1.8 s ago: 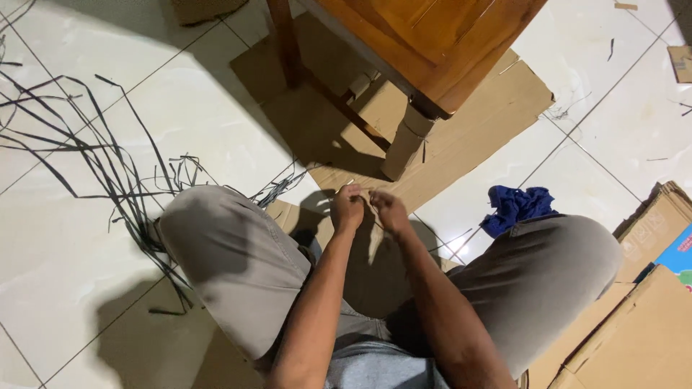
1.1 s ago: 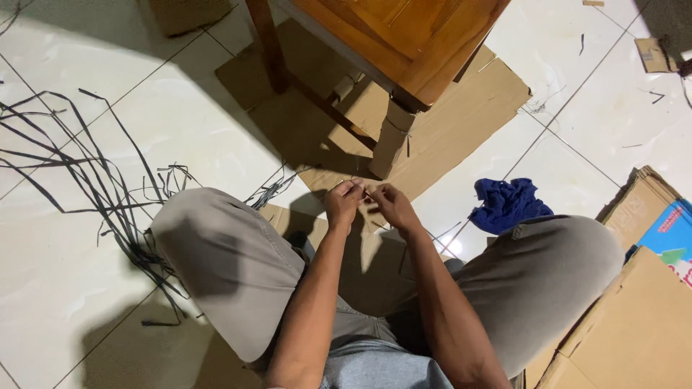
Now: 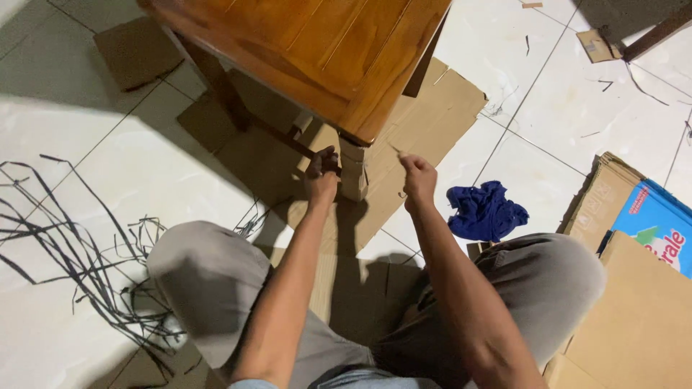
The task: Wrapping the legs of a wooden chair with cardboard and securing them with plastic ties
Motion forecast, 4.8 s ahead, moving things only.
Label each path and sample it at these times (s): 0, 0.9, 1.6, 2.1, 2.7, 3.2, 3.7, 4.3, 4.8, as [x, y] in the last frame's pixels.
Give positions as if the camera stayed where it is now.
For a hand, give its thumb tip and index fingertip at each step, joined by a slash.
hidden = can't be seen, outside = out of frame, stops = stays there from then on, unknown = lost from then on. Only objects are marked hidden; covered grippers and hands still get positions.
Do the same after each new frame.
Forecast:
short thin plastic tie: [394, 150] [364, 164] [352, 198] [353, 201] [354, 201] [353, 200] [354, 201] [352, 197] [349, 196]
left hand: [338, 164]/[336, 154] [326, 167]/[319, 172] [339, 195]/[339, 193] [351, 200]/[351, 201] [356, 201]/[354, 201] [354, 210]/[352, 206] [349, 212]/[349, 203] [346, 204]/[347, 203] [344, 200]/[343, 200]
right hand: [402, 156]/[404, 162] [372, 165]/[375, 172] [362, 198]/[361, 204] [356, 207]/[353, 211] [367, 213]/[365, 206] [352, 199]/[357, 202] [359, 196]/[362, 199] [353, 204]/[351, 197] [355, 206]/[351, 199]

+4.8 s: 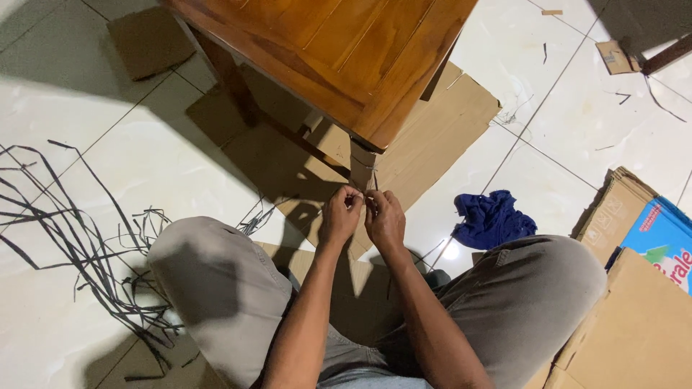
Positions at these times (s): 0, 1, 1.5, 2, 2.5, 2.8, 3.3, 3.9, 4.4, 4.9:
left hand: [359, 197]/[358, 198] [358, 187]/[357, 187] [363, 188]/[360, 188] [363, 195]/[354, 187] [361, 190]/[357, 191] [353, 187]/[350, 190] [351, 184]/[352, 187] [364, 191]/[363, 193] [360, 188]/[362, 190] [351, 182]/[350, 183]
right hand: [370, 204]/[366, 197] [367, 195]/[372, 197] [367, 199]/[367, 193] [364, 201]/[365, 195] [368, 200]/[367, 193] [375, 192]/[376, 185] [381, 186]/[382, 183] [380, 184]/[382, 186] [382, 181]/[386, 183] [380, 189]/[382, 194]

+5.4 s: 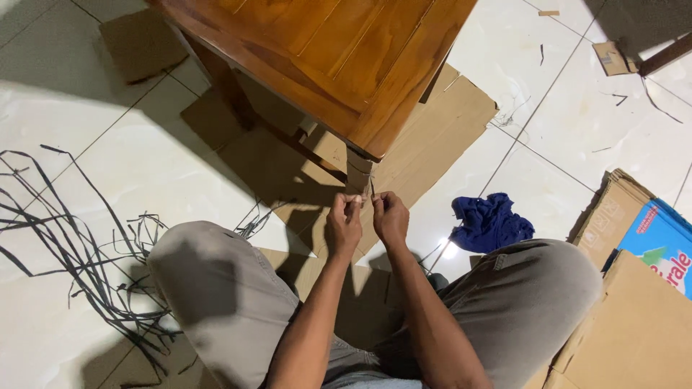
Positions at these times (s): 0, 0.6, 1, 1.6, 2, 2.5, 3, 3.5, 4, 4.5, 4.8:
left hand: [357, 201]/[358, 204] [362, 208]/[363, 210] [364, 210]/[364, 210] [364, 218]/[368, 210] [359, 216]/[362, 208] [361, 213]/[363, 208] [358, 205]/[359, 200] [362, 197]/[361, 197] stops
right hand: [376, 198]/[376, 203] [360, 210]/[359, 210] [359, 215]/[359, 214] [367, 201]/[368, 203] [368, 199]/[369, 203] [369, 202]/[368, 198] [367, 201]/[369, 201] [365, 200]/[366, 197] [369, 197]/[375, 196] [366, 199]/[366, 196] [365, 200]/[364, 198]

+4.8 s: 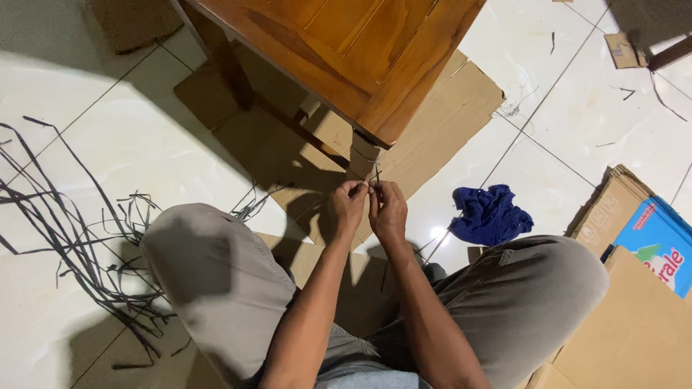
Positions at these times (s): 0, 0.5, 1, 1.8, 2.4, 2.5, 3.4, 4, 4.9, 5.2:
left hand: [365, 185]/[366, 186] [366, 194]/[367, 187] [362, 191]/[364, 188] [357, 187]/[356, 186] [373, 187]/[371, 187] [374, 187]/[373, 187] [373, 187]/[371, 191] [350, 216]/[350, 212] [285, 216]/[276, 210] [280, 217]/[271, 210]
right hand: [370, 189]/[369, 187] [369, 190]/[370, 189] [371, 189]/[370, 189] [382, 189]/[387, 190] [370, 194]/[371, 197] [369, 193]/[369, 198] [371, 204]/[369, 212] [353, 226]/[352, 230] [313, 247]/[315, 243] [316, 248]/[319, 243]

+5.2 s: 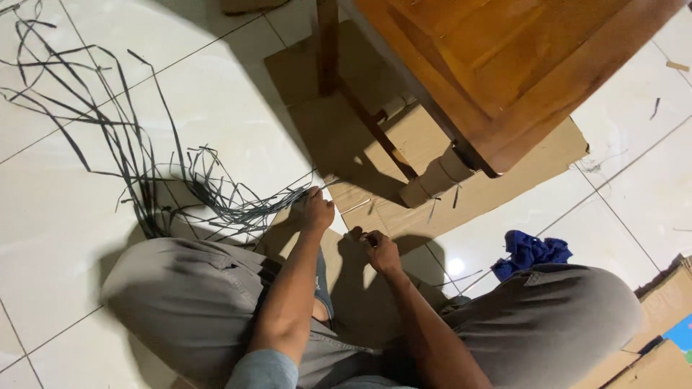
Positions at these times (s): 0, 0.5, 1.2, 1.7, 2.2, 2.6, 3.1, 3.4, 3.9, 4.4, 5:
short thin plastic tie: [328, 185] [333, 158] [381, 194] [404, 212] [466, 199] [442, 181] [433, 181] [424, 197] [422, 210] stops
left hand: [330, 202]/[323, 194] [333, 174]/[327, 163] [381, 180]/[373, 174] [393, 191]/[388, 186] [396, 191]/[393, 191] [391, 194]/[385, 194] [400, 190]/[397, 187] [389, 193]/[392, 196] [408, 205]/[408, 204] [417, 208]/[413, 207] [420, 213]/[416, 210]
right hand: [362, 241]/[364, 238] [365, 234]/[364, 233] [394, 203]/[389, 196] [414, 225]/[415, 233] [483, 217]/[479, 221] [462, 180]/[459, 182] [441, 182]/[435, 185] [447, 197]/[442, 200] [435, 217]/[432, 218] [423, 223]/[420, 225] [426, 226]/[424, 226]

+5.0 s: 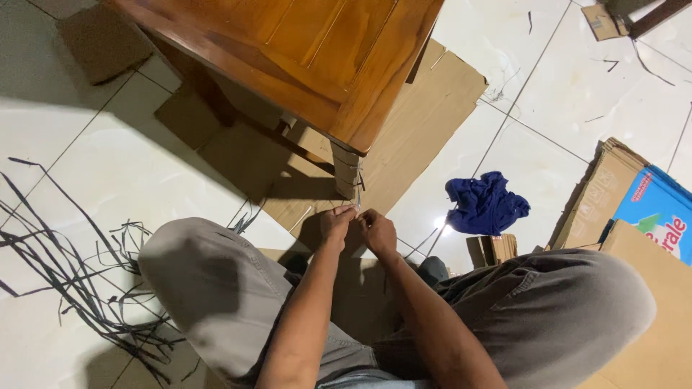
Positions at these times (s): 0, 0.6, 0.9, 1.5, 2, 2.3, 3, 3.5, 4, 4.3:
left hand: [359, 208]/[355, 206] [352, 212]/[350, 208] [352, 215]/[353, 209] [347, 212]/[347, 208] [345, 205]/[345, 204] [346, 198]/[345, 200] [346, 198]/[347, 195] [351, 208]/[350, 197] [348, 208]/[347, 204] [343, 205]/[343, 203]
right hand: [362, 220]/[362, 221] [356, 205]/[355, 208] [357, 203]/[355, 206] [358, 207]/[358, 203] [356, 217]/[357, 212] [355, 208]/[357, 208] [356, 203]/[358, 198] [357, 206]/[356, 203] [360, 207]/[359, 199] [365, 201]/[364, 195]

